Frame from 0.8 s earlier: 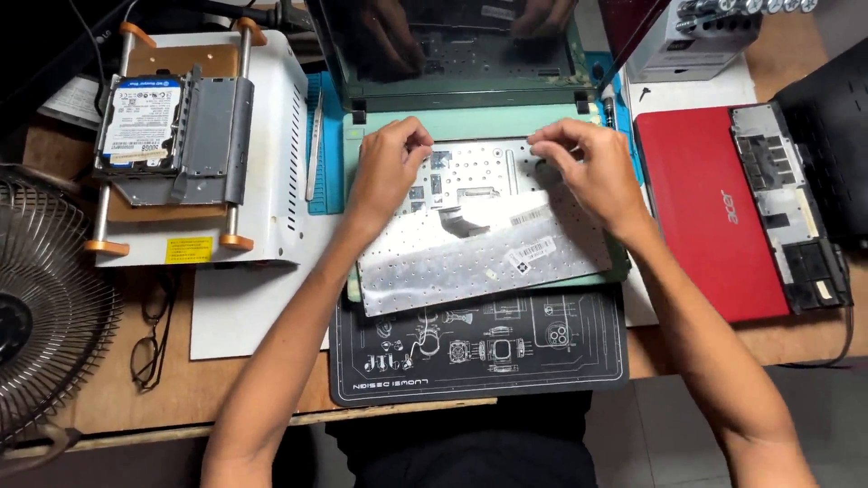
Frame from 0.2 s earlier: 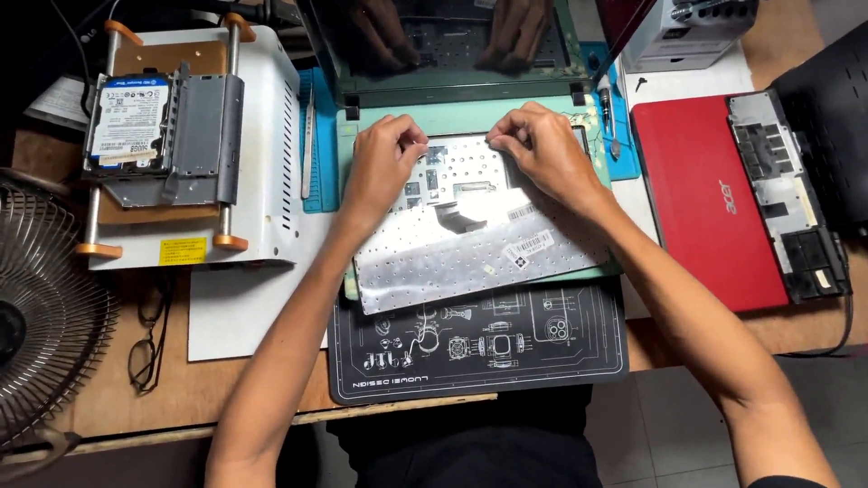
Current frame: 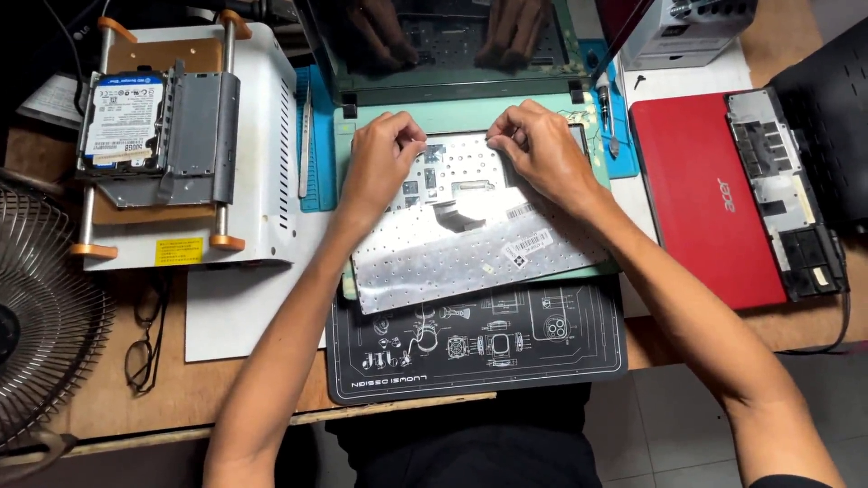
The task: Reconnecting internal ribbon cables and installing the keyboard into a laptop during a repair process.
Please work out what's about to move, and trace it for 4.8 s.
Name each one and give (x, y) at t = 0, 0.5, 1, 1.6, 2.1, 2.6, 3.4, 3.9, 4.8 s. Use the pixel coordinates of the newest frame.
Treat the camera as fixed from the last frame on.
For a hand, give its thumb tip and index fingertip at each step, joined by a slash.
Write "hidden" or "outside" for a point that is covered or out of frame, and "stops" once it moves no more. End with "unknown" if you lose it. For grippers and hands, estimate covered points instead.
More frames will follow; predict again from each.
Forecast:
left hand: (424, 145)/(426, 140) (422, 144)/(426, 140) (420, 144)/(424, 137) (416, 147)/(423, 141) (417, 146)/(424, 139) (420, 147)/(426, 138) (413, 145)/(418, 138) (414, 157)/(417, 151) (415, 167)/(413, 153)
right hand: (496, 142)/(494, 139) (505, 166)/(498, 164) (518, 158)/(495, 149) (516, 155)/(487, 155) (500, 176)/(490, 169) (494, 172)/(486, 153) (518, 174)/(502, 162) (517, 172)/(503, 163) (512, 177)/(503, 160)

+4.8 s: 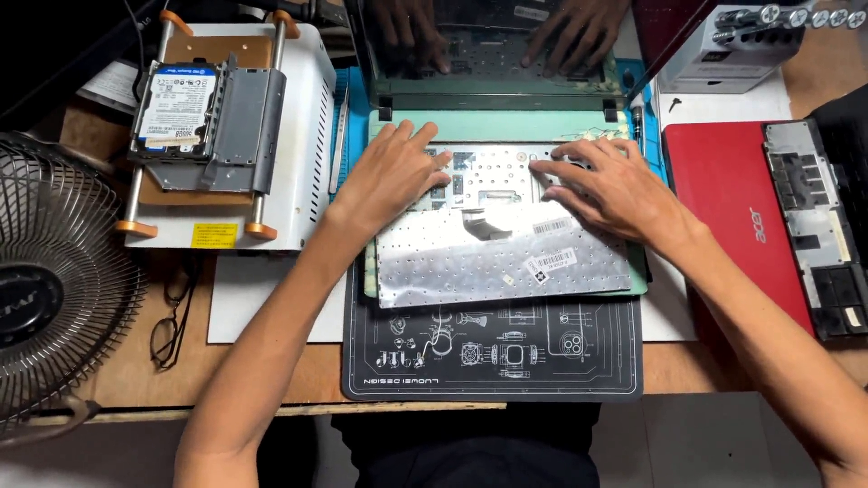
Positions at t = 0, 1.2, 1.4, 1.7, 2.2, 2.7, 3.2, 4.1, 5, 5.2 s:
silver-backed laptop keyboard: (503, 252) (500, 256) (501, 261) (537, 242) (720, 227) (738, 230) stops
left hand: (446, 173)/(445, 159) (441, 190)/(431, 172) (442, 168)/(433, 151) (489, 158)/(486, 139) (569, 187)/(565, 153) (455, 144)/(455, 122) (437, 183)/(439, 169) (436, 194)/(438, 183) (451, 241)/(465, 222) (387, 190)/(394, 143)
right hand: (543, 190)/(534, 173) (527, 312)/(502, 217) (529, 316)/(508, 224) (558, 310)/(567, 218) (674, 271)/(754, 236) (696, 254)/(777, 236) (618, 233)/(636, 205) (683, 187)/(678, 176) (620, 164)/(621, 155) (581, 166)/(585, 150)

